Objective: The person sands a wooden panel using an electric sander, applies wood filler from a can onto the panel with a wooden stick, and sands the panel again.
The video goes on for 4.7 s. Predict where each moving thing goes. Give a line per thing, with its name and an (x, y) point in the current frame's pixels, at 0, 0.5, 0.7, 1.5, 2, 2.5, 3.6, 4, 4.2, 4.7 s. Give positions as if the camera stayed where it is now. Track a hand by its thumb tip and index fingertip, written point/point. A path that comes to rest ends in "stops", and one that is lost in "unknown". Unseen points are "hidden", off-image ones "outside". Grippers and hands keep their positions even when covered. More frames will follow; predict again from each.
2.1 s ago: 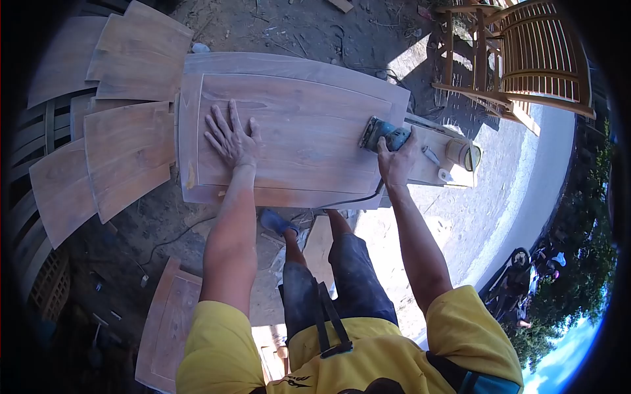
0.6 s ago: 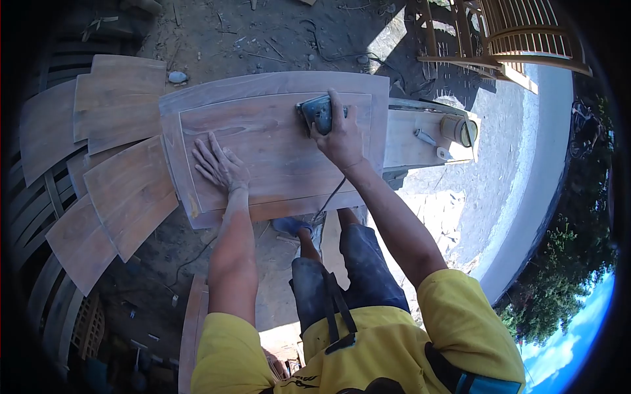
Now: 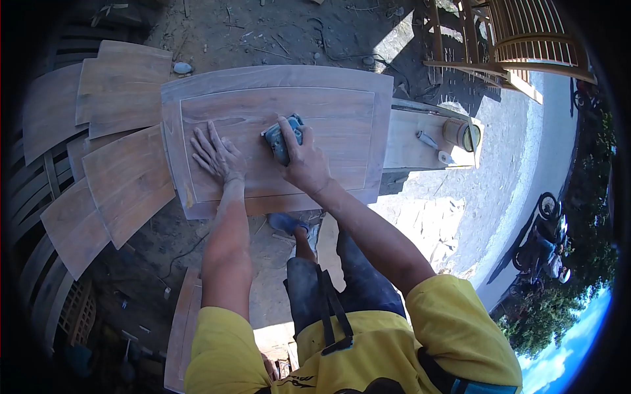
teal electric sander: (283, 139) (371, 165) (381, 190) (328, 197) (198, 209) (267, 203) (213, 191) (210, 189) (190, 180) (185, 186)
right hand: (284, 162)/(283, 118) (375, 173)/(387, 142) (384, 197)/(394, 167) (344, 206)/(327, 188) (202, 209)/(176, 199) (278, 204)/(253, 192) (214, 193)/(184, 177) (216, 191)/(186, 176) (197, 183)/(169, 167) (191, 186)/(162, 175)

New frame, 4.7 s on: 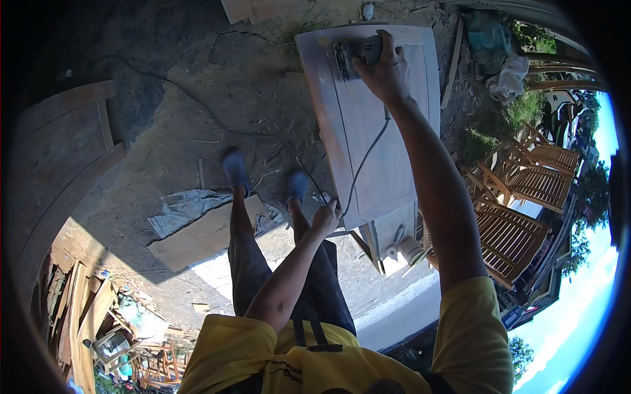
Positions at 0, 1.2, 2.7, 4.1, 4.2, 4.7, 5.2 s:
teal electric sander: (357, 56) (348, 77) (360, 194) (317, 59) (322, 84) (311, 87) (332, 108)
left hand: (342, 211)/(338, 203) (324, 198)/(318, 172) (365, 197)/(363, 180) (340, 71)/(312, 46) (341, 92)/(319, 66) (333, 94)/(307, 72) (341, 112)/(322, 83)
right hand: (357, 63)/(378, 34) (346, 85)/(366, 52) (413, 137)/(426, 127) (411, 132)/(426, 125) stops

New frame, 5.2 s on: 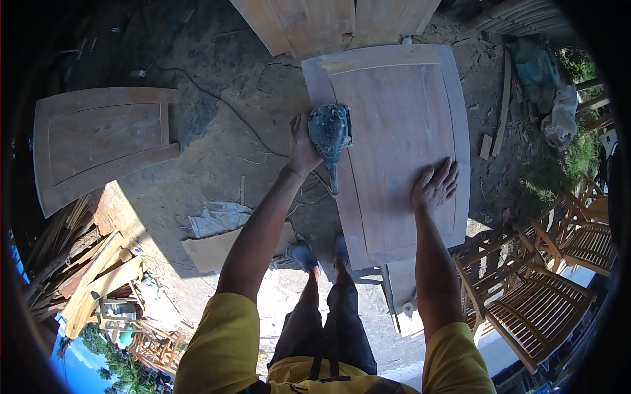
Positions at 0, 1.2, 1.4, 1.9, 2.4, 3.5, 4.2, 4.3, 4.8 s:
teal electric sander: (330, 130) (362, 222) (348, 169) (357, 201) (336, 88) (339, 142) (309, 61) (317, 79) (321, 88)
left hand: (341, 135)/(319, 104) (364, 220)/(366, 197) (356, 175)/(350, 145) (365, 206)/(359, 181) (357, 110)/(329, 81) (345, 147)/(334, 112) (331, 76)/(304, 51) (336, 96)/(311, 69) (341, 109)/(319, 82)

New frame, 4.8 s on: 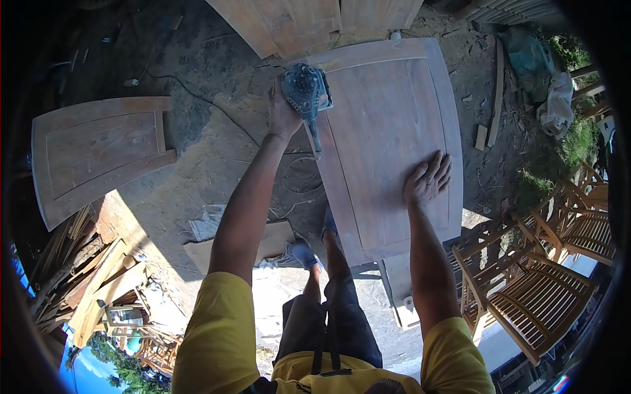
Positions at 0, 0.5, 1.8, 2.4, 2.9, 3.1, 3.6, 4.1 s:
teal electric sander: (306, 90) (365, 171) (321, 111) (302, 84) (292, 65) (297, 66) (284, 63) (318, 124)
left hand: (327, 110)/(303, 84) (369, 180)/(366, 148) (290, 129)/(325, 137) (285, 128)/(324, 137) (282, 129)/(323, 137) (283, 127)/(323, 137) (281, 128)/(324, 135) (275, 131)/(324, 138)
right hand: (425, 162)/(442, 151) (425, 162)/(442, 151) (317, 115)/(331, 82) (301, 92)/(314, 59) (289, 68)/(304, 36) (294, 71)/(309, 38) (282, 68)/(293, 35) (320, 130)/(332, 95)

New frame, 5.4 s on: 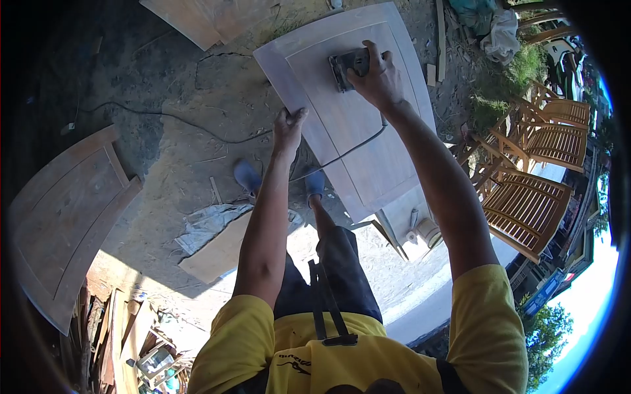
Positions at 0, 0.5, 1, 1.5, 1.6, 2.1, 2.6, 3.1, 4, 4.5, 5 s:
teal electric sander: (350, 68) (337, 53) (398, 176) (384, 66) (398, 94) (438, 136) (409, 12) (440, 149) (396, 43) (374, 18) (276, 35)
left hand: (306, 109)/(300, 109) (308, 107)/(301, 106) (311, 106)/(299, 106) (311, 104)/(284, 98) (312, 97)/(279, 87) (361, 86)/(354, 58) (355, 86)/(351, 59) (359, 87)/(352, 58) (360, 85)/(349, 56) (303, 100)/(279, 84) (313, 105)/(292, 103)
right hand: (351, 75)/(365, 46) (337, 59)/(354, 30) (396, 175)/(420, 166) (382, 70)/(404, 57) (396, 95)/(419, 84) (442, 133)/(460, 143) (400, 14)/(420, 11) (443, 147)/(460, 151) (394, 37)/(413, 20) (371, 16)/outside (279, 37)/outside

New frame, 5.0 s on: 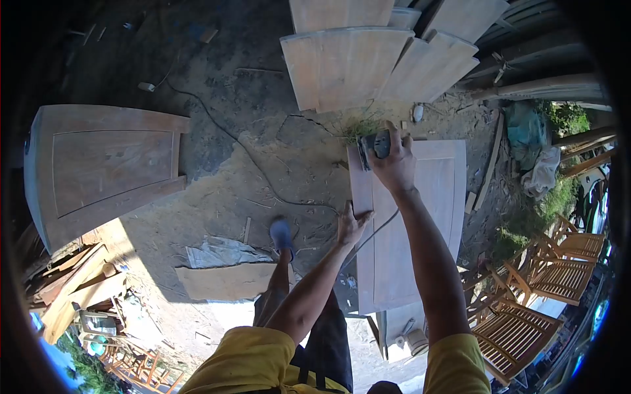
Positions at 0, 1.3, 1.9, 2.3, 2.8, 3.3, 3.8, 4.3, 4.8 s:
teal electric sander: (376, 148) (369, 148) (358, 153) (443, 149) (367, 149) (447, 147) (424, 144) (372, 170) (402, 145)
left hand: (373, 211)/(357, 201) (373, 212)/(358, 202) (374, 212)/(357, 201) (374, 211)/(360, 200) (374, 212)/(359, 199) (375, 212)/(360, 199) (373, 212)/(359, 204) (300, 244)/(294, 239) (341, 192)/(335, 171)
right hand: (377, 150)/(392, 120) (366, 154)/(387, 123) (358, 162)/(376, 128) (441, 145)/(465, 133) (366, 158)/(385, 126) (447, 145)/(469, 131) (422, 142)/(446, 126) (369, 179)/(391, 149) (395, 155)/(419, 129)

